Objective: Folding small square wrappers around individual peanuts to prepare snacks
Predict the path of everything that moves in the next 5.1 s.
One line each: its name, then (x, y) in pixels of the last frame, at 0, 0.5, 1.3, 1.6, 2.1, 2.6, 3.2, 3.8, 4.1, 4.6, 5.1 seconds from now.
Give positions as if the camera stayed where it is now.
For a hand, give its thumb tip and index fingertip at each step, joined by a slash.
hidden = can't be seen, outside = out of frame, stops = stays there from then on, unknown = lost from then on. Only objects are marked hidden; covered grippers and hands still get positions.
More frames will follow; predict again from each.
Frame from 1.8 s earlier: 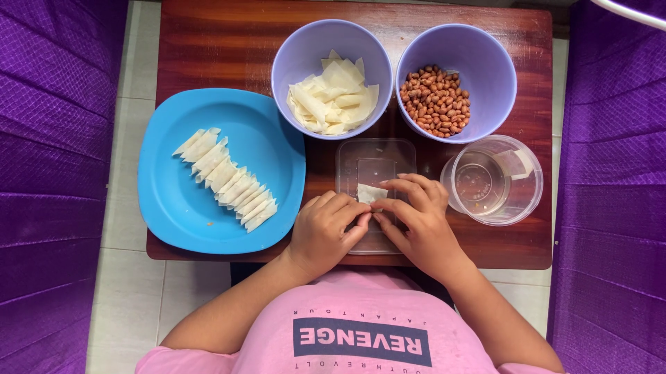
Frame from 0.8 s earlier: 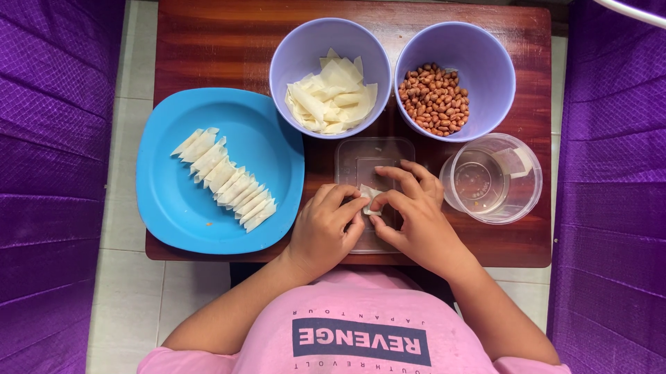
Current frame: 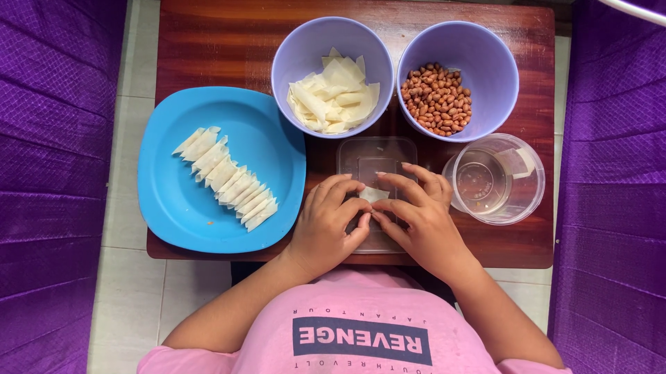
left hand: (366, 214)/(364, 212) (366, 214)/(363, 209) (366, 216)/(364, 203) (365, 216)/(365, 203) (366, 214)/(367, 211) (365, 213)/(367, 211) (366, 213)/(366, 206) (367, 211)/(366, 207) (368, 211)/(367, 206) (369, 210)/(368, 201) (369, 207)/(367, 195)

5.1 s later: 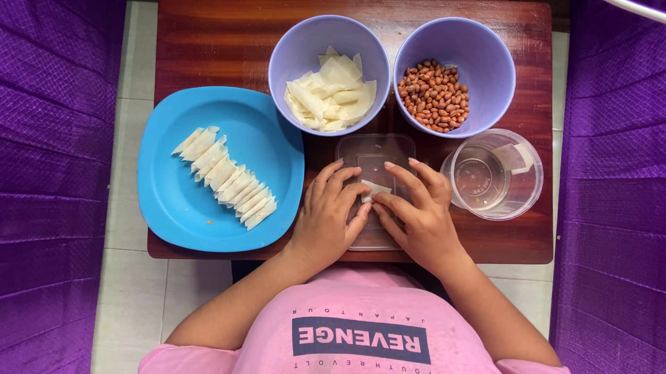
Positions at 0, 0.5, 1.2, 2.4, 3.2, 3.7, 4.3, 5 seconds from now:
right hand: (375, 203)/(375, 198) (377, 201)/(377, 197) (375, 199)/(375, 185) (404, 218)/(401, 207) (461, 198)/(481, 200) (387, 206)/(377, 189) (378, 208)/(370, 195) (378, 206)/(373, 192)

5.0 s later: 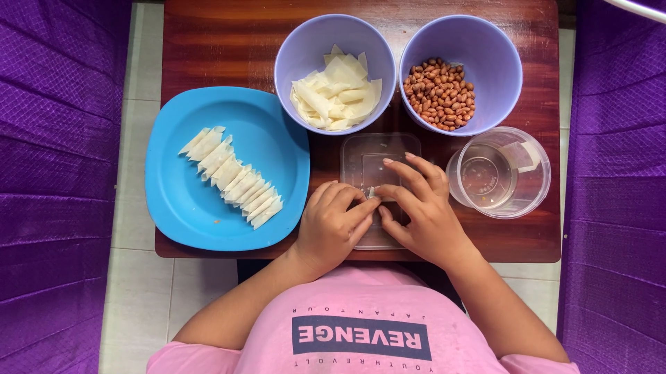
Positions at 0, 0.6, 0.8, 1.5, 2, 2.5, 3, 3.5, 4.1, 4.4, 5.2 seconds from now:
small square pale wrapper: (376, 196) (377, 200) (377, 200) (376, 200) (376, 199) (377, 198) (378, 197) (375, 197) (377, 204) (382, 205) (385, 206)
right hand: (382, 206)/(377, 191) (382, 202)/(385, 199) (383, 202)/(383, 198) (382, 203)/(383, 198) (382, 202)/(382, 196) (383, 201)/(381, 194) (382, 201)/(382, 193) (382, 201)/(382, 194) (384, 205)/(384, 202) (384, 208)/(383, 206) (382, 213)/(381, 198)

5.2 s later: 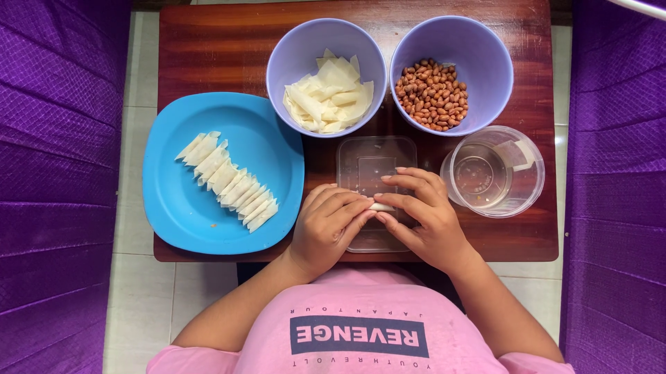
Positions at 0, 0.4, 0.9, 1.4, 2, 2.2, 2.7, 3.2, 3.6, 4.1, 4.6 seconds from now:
small square pale wrapper: (381, 207) (383, 217) (338, 229) (224, 221) (211, 194) (212, 195) (212, 193) (215, 192) hidden hidden hidden
left hand: (372, 210)/(372, 204) (376, 222)/(374, 218) (330, 235)/(331, 232) (228, 225)/(221, 219) (209, 201)/(209, 195) (211, 201)/(210, 195) (213, 202)/(210, 197) (216, 201)/(210, 196) (229, 174)/(225, 157) (312, 92)/(315, 100) (320, 81)/(299, 75)
right hand: (378, 214)/(377, 199) (384, 220)/(381, 211) (342, 233)/(336, 225) (231, 226)/(225, 220) (219, 193)/(220, 190) (218, 193)/(217, 187) (224, 193)/(218, 190) (226, 195)/(221, 191) (324, 122)/(308, 102) (322, 97)/(328, 84) (333, 80)/(321, 41)

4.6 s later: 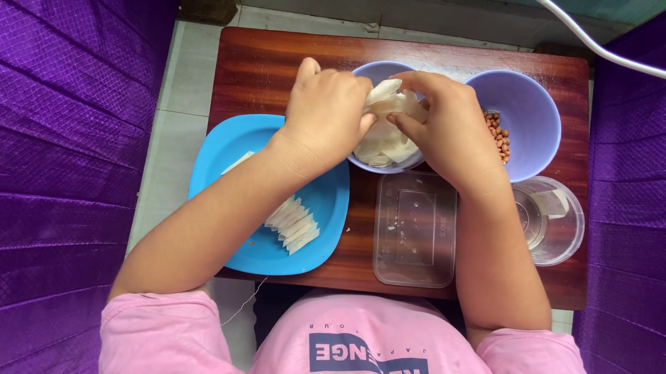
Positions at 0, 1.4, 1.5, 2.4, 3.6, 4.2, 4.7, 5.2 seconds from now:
small square pale wrapper: (385, 93) (399, 126) (400, 153) (420, 241) (415, 249) (418, 262) (430, 250) (417, 222)
left hand: (375, 116)/(356, 109) (382, 131)/(386, 124) (391, 147)/(393, 154) (414, 240)/(416, 237) (411, 249)/(414, 247) (420, 252)/(424, 250) (426, 257)/(422, 256) (415, 244)/(411, 237)
right hand: (397, 120)/(391, 84) (411, 132)/(406, 133) (419, 150)/(411, 158) (432, 246)/(428, 250) (427, 252)/(427, 243) (434, 259)/(435, 256) (439, 256)/(440, 257) (431, 238)/(437, 220)

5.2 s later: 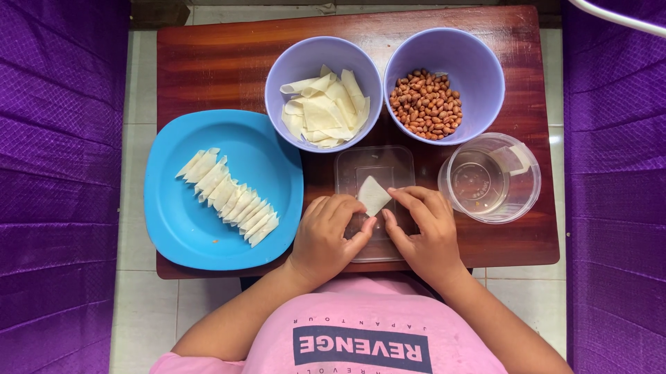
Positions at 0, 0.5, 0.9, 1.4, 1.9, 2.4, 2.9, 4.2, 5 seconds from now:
left hand: (371, 218)/(364, 211) (374, 226)/(369, 206) (385, 243)/(374, 215) (385, 261)/(373, 215) (388, 208)/(388, 185) (405, 108)/(401, 100) (402, 89)/(405, 101) (407, 93)/(412, 105) (413, 164)/(411, 162)
right hand: (388, 209)/(389, 191) (381, 218)/(378, 213) (382, 218)/(377, 214) (379, 221)/(377, 214) (451, 193)/(446, 178) (411, 125)/(417, 111) (420, 116)/(433, 113) (432, 115)/(439, 113) (436, 164)/(438, 151)

